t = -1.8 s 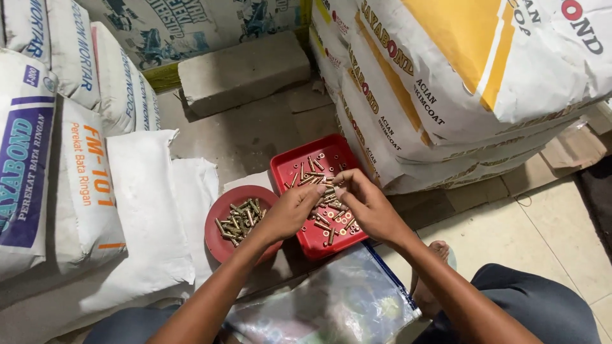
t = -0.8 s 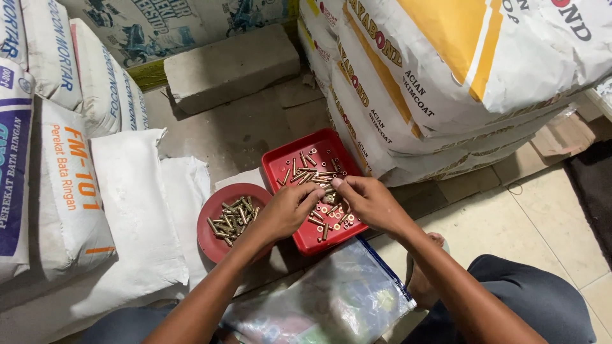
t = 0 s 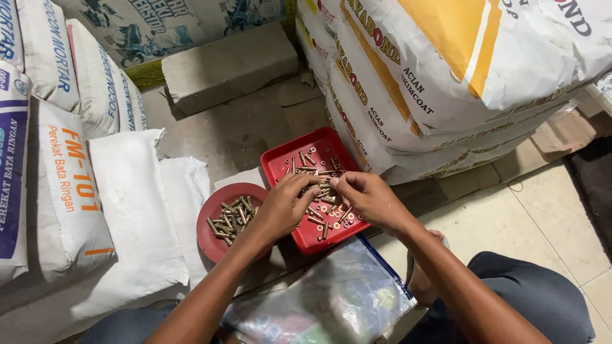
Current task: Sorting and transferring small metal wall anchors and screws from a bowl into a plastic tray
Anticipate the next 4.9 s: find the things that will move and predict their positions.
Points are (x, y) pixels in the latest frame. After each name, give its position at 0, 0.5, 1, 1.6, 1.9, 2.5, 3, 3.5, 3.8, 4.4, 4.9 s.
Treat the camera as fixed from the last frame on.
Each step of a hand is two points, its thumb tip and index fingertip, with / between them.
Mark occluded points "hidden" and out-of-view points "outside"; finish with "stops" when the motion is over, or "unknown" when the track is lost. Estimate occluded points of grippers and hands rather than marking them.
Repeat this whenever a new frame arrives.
left hand: (316, 191)/(322, 183) (313, 188)/(321, 185) (314, 187)/(323, 182) (314, 190)/(324, 186) (313, 187)/(322, 185) (312, 187)/(319, 177) (311, 182)/(318, 177) (312, 180)/(317, 189) (311, 177)/(316, 197) (302, 173)/(306, 150) (248, 202)/(254, 194)
right hand: (334, 183)/(334, 197) (335, 189)/(330, 175) (330, 187)/(328, 163) (334, 184)/(331, 180) (335, 181)/(329, 180) (334, 179)/(330, 168) (337, 176)/(330, 158) (331, 181)/(325, 165) (335, 172)/(331, 151) (341, 173)/(339, 150) (280, 236)/(278, 228)

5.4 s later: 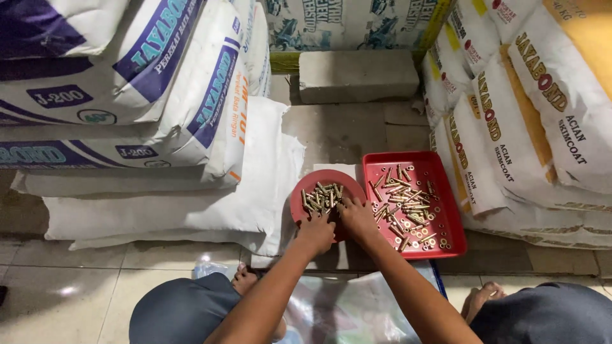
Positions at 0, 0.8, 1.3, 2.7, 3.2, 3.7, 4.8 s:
brass-colored metal wall anchor: hidden (385, 198) (451, 204) (445, 200) (445, 203) (441, 201) (441, 199)
left hand: (330, 236)/(329, 227) (381, 205)/(377, 205) (438, 211)/(446, 219) (437, 198)/(424, 216) (435, 195)/(422, 215) (430, 194)/(423, 213) (429, 193)/(421, 213)
right hand: (344, 213)/(338, 208) (398, 205)/(395, 196) (457, 213)/(455, 207) (459, 203)/(448, 216) (461, 205)/(451, 215) (451, 208)/(451, 200) (454, 200)/(452, 192)

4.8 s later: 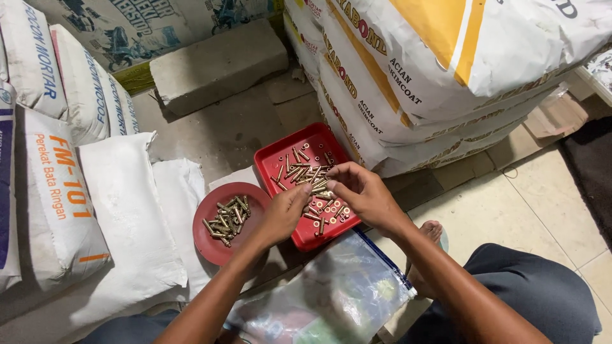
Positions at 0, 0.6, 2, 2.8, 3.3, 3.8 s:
brass-colored metal wall anchor: (319, 188) (319, 189) (314, 186) (297, 179) (318, 182) hidden
left hand: (308, 186)/(308, 210) (306, 188)/(310, 208) (302, 180)/(302, 200) (287, 168)/(285, 192) (310, 178)/(313, 197) (257, 169)/(256, 153)
right hand: (328, 187)/(327, 177) (330, 187)/(327, 186) (329, 185)/(322, 178) (330, 182)/(324, 175) (329, 190)/(326, 175) (314, 187)/(309, 164)

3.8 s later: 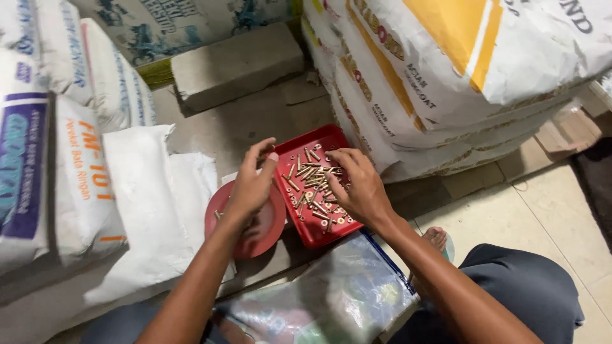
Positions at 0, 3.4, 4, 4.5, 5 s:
right hand: (328, 176)/(325, 154) (277, 205)/(267, 195) (258, 222)/(251, 212) (257, 205)/(258, 187) (255, 206)/(260, 191)

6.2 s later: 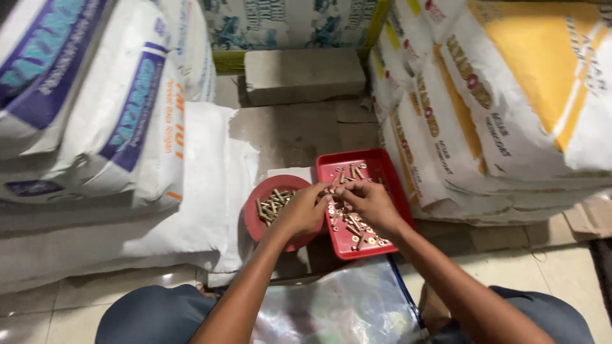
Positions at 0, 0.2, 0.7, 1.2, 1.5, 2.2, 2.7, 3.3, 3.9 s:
brass-colored metal wall anchor: (333, 191) (361, 194) (386, 203) (383, 202) (382, 202) (381, 198) (382, 194) stops
left hand: (330, 200)/(334, 187) (353, 203)/(359, 194) (380, 209)/(381, 212) (379, 206)/(380, 208) (376, 207)/(377, 207) (377, 203)/(380, 201) (373, 186)/(370, 209) (371, 184)/(367, 207) (368, 182)/(362, 203)
right hand: (339, 192)/(338, 194) (366, 189)/(362, 194) (396, 200)/(389, 201) (392, 205)/(389, 196) (393, 202)/(386, 203) (390, 197)/(384, 196) (393, 196)/(390, 189) (393, 195)/(388, 185) (392, 193)/(385, 193)

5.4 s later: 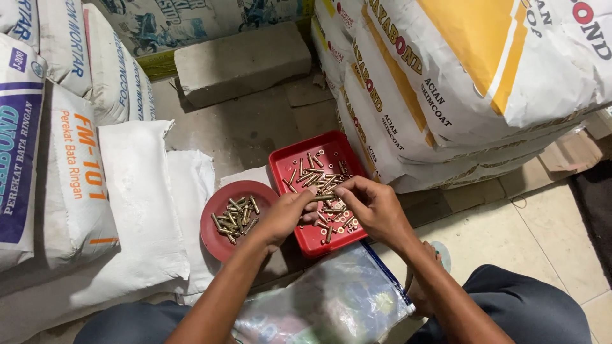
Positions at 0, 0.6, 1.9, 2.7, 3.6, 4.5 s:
left hand: (314, 190)/(312, 209) (315, 185)/(307, 207) (309, 182)/(302, 204) (262, 182)/(256, 168) (237, 244)/(239, 241) (258, 216)/(262, 209)
right hand: (340, 193)/(335, 193) (340, 193)/(337, 200) (341, 189)/(341, 166) (314, 196)/(315, 170) (255, 238)/(248, 226) (267, 215)/(266, 209)

